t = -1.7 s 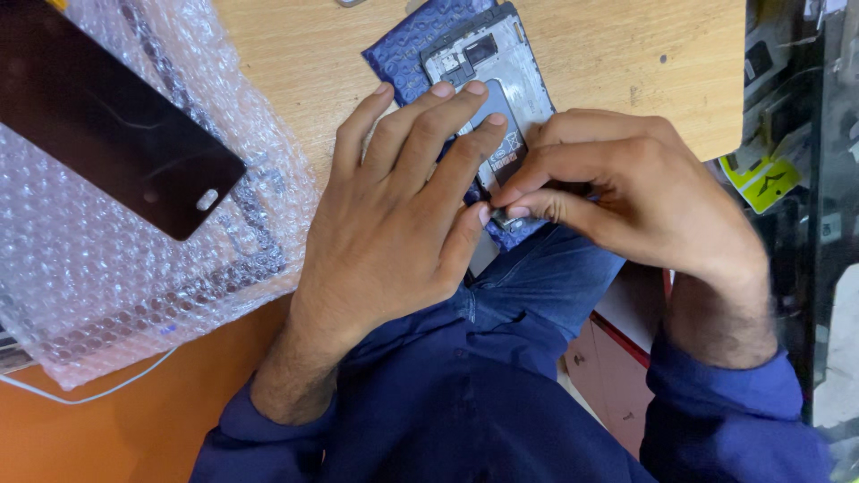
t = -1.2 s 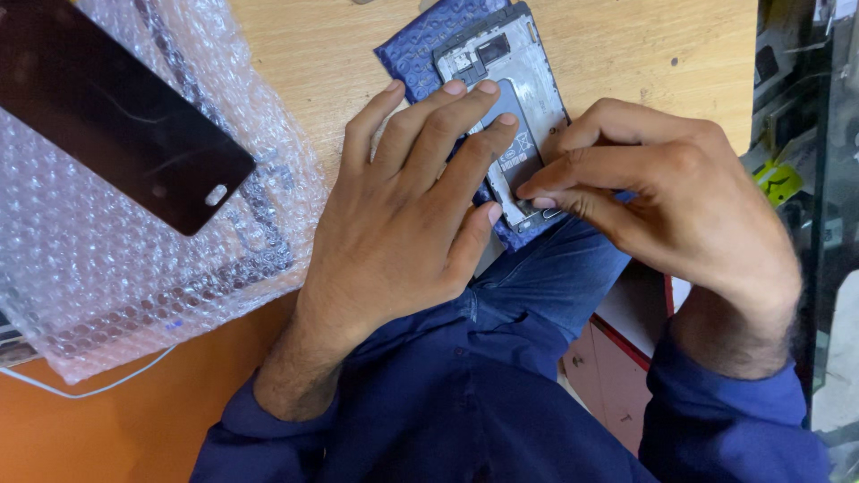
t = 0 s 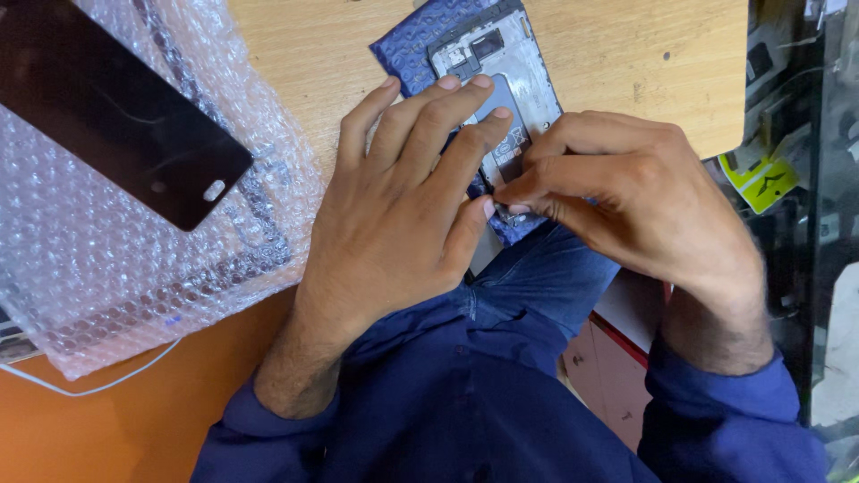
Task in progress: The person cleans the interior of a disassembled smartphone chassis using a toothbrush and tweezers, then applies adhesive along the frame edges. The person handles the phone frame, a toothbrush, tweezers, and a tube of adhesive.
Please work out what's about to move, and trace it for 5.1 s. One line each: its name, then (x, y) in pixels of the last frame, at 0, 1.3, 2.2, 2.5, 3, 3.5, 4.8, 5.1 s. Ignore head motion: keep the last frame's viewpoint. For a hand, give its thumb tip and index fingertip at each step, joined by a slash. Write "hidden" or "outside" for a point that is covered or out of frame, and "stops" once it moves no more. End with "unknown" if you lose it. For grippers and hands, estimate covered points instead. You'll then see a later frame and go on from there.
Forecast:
silver phone midframe with grey label: (505, 113) (507, 113) (503, 119) (504, 99) (533, 83) (526, 58) stops
blue bubble wrap pouch: (470, 103) (470, 103) (470, 103) (487, 92) (517, 76) (521, 64) (521, 64) (508, 57)
pink toothbrush: hidden hidden hidden hidden hidden outside hidden (851, 434)
left hand: (484, 203)/(499, 116) (483, 205)/(498, 118) (489, 212)/(492, 136) (422, 170)/(432, 137) (431, 154)/(435, 135) (590, 386)/(619, 353) (460, 295)/(477, 282) (583, 234)/(601, 173)
right hand: (523, 216)/(515, 194) (524, 223)/(511, 198) (694, 85)/(744, 17) (491, 208)/(608, 82) (565, 202)/(666, 119) (596, 331)/(588, 310) outside (713, 260)/(714, 243)

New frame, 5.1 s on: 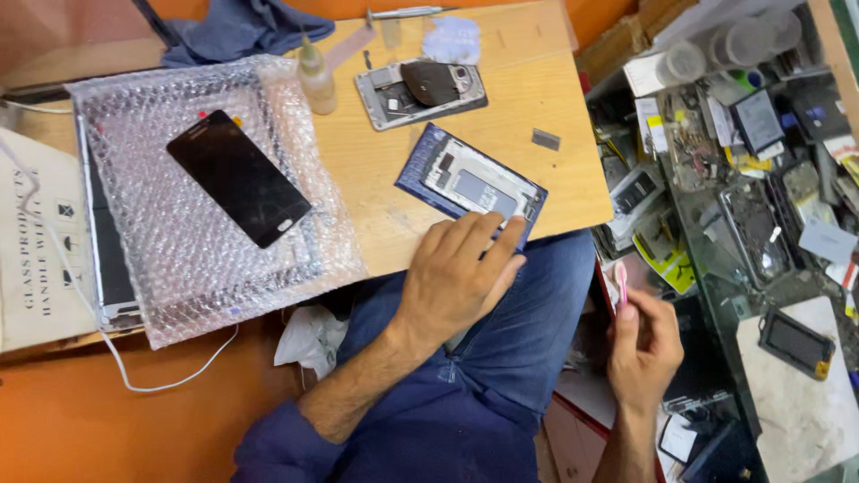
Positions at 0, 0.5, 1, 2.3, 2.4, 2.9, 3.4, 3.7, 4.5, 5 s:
silver phone midframe with grey label: (481, 186) (478, 196) (470, 192) (443, 198) (439, 198) (434, 198) (434, 197) (433, 199) (425, 198) (434, 200)
pink toothbrush: (624, 306) (458, 53) (495, 144) (586, 72) (596, 56) outside outside outside (473, 17) (383, 20)
left hand: (518, 268)/(517, 227) (523, 255)/(481, 202) (488, 223)/(460, 170) (476, 209)/(456, 141) (472, 211)/(457, 141) (460, 215)/(454, 147) (459, 214)/(452, 148) (458, 217)/(452, 151) (458, 238)/(451, 188) (451, 236)/(448, 201)
right hand: (629, 307)/(628, 297) (542, 165)/(540, 162) (535, 260)/(521, 259) (530, 233)/(527, 216) (533, 235)/(529, 220) (530, 207)/(510, 186) (534, 183)/(514, 169) (528, 197)/(522, 188) (515, 200)/(496, 175) (505, 181)/(480, 159)

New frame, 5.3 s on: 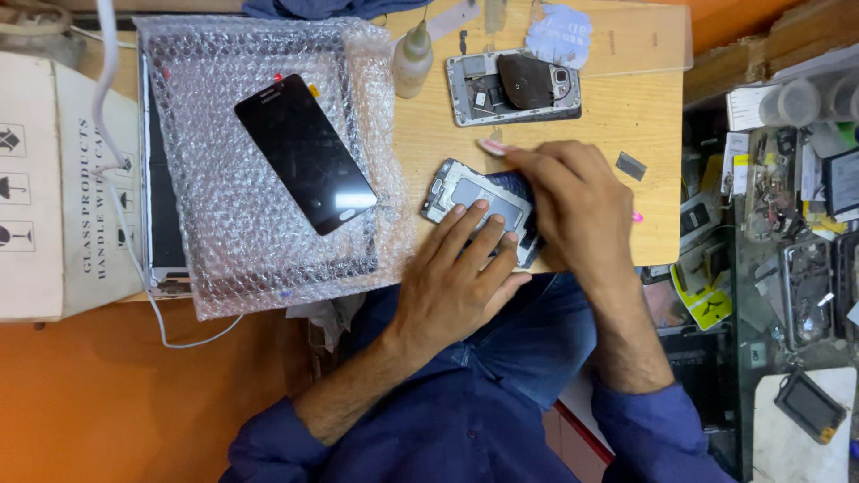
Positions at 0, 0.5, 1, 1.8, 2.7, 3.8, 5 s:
silver phone midframe with grey label: (483, 212) (491, 223) (500, 235) (507, 232) stops
blue bubble wrap pouch: (517, 215) (497, 245) (503, 252) (502, 236) stops
pink toothbrush: (561, 180) (580, 311) (609, 240) (616, 226) (574, 231) (546, 266) (528, 297)
left hand: (524, 281)/(510, 242) (518, 300)/(492, 260) (499, 298)/(482, 268) (491, 292)/(496, 249) (491, 290)/(496, 249) (480, 289)/(427, 237) (483, 283)/(427, 239)
right hand: (536, 181)/(516, 158) (579, 298)/(579, 280) (570, 230)/(563, 207) (597, 226)/(590, 199) (547, 230)/(529, 198) (524, 257)/(514, 229) (505, 292)/(490, 266)

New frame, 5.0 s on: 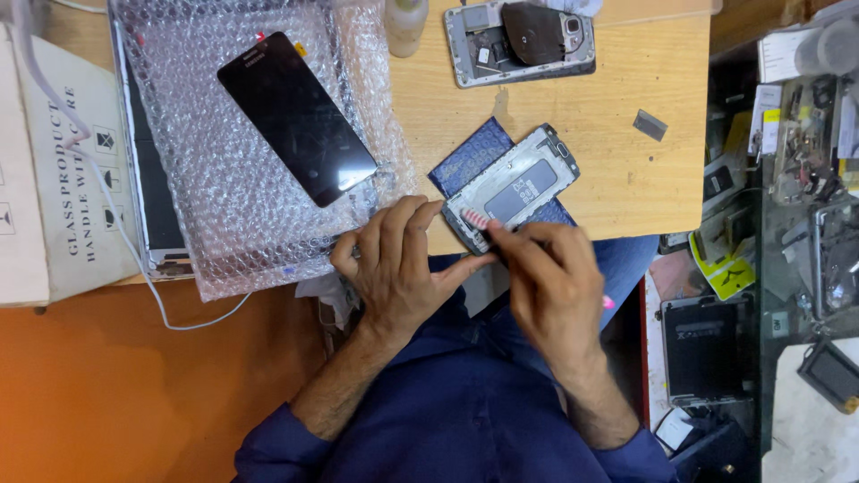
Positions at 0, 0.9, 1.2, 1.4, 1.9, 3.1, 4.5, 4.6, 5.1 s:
silver phone midframe with grey label: (510, 189) (519, 176) (528, 168) (528, 168) (533, 170) (535, 167) (524, 171) stops
pink toothbrush: (537, 259) (574, 245) (598, 239) (560, 263) (545, 273) (566, 261) (539, 248) (530, 255) (516, 263)
left hand: (490, 248)/(430, 203) (492, 246)/(448, 185) (487, 238)/(452, 184) (483, 237)/(453, 186) (472, 229)/(455, 185) (494, 244)/(460, 174) (489, 244)/(457, 177) (483, 243)/(456, 173) (475, 244)/(454, 173)
right hand: (512, 255)/(496, 228) (558, 241)/(554, 219) (564, 235)/(560, 209) (556, 245)/(551, 223) (551, 258)/(544, 232) (545, 257)/(538, 232) (517, 250)/(499, 221) (500, 254)/(481, 225) (498, 254)/(482, 232)

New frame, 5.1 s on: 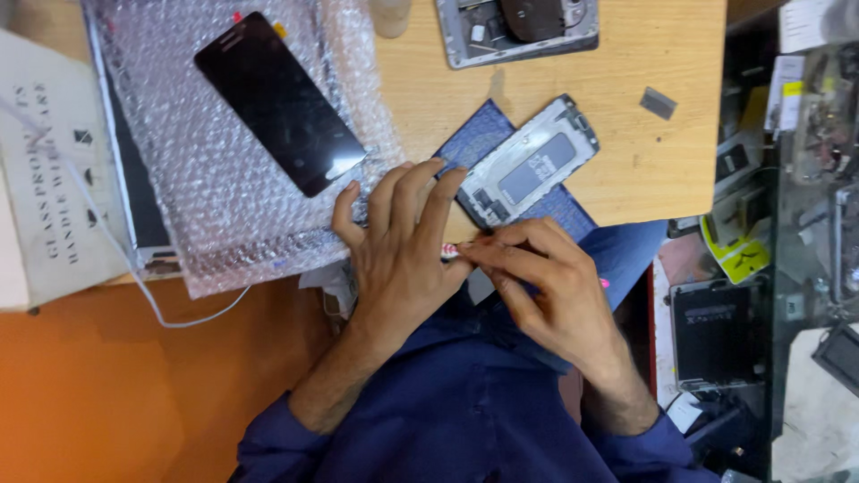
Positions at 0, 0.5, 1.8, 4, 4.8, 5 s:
silver phone midframe with grey label: (528, 162) (525, 169) (536, 181) (536, 181) (526, 202) (529, 201)
pink toothbrush: (523, 266) outside outside (723, 64) hidden hidden
metal tweezers: hidden hidden hidden (829, 467) (558, 234) (566, 238)
left hand: (480, 245)/(456, 173) (504, 248)/(456, 178) (508, 245)/(468, 183) (434, 325)/(436, 319) (480, 273)/(440, 213) (482, 269)/(441, 215)
right hand: (504, 256)/(487, 234) outside outside outside (508, 233)/(554, 215) (519, 236)/(565, 220)

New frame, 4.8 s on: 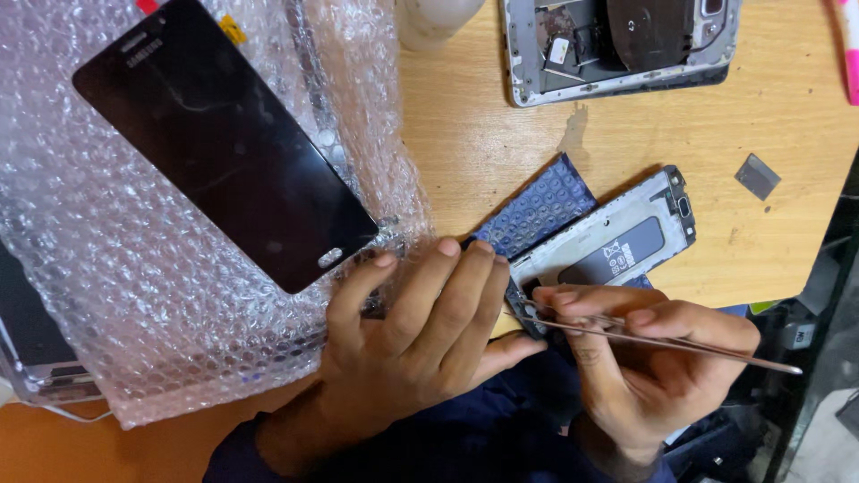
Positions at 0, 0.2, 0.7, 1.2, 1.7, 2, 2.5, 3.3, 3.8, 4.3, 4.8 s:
silver phone midframe with grey label: (601, 251) (606, 251) (608, 249) (605, 250) (604, 250) (603, 251) (609, 256) (612, 252) (610, 247) (616, 246) (624, 248)
metal tweezers: (663, 341) (671, 344) (679, 331) (643, 372) (636, 373) (644, 370) (641, 381) (662, 371) (633, 398) (671, 365) (617, 404)
left hand: (530, 351)/(486, 262) (534, 349)/(487, 265) (536, 341)/(487, 263) (541, 353)/(489, 261) (539, 344)/(490, 263) (548, 344)/(489, 266) (550, 355)/(499, 270) (543, 337)/(501, 272) (539, 328)/(507, 271) (542, 337)/(508, 272) (531, 318)/(517, 280)
right hand: (580, 308)/(659, 308) (592, 312)/(671, 315) (594, 301)/(663, 300) (581, 338)/(647, 341) (583, 336)/(653, 346) (589, 342)/(657, 343) (583, 349)/(632, 348) (584, 340)/(663, 333) (564, 368)/(637, 364) (615, 337)/(684, 346) (578, 376)/(649, 388)

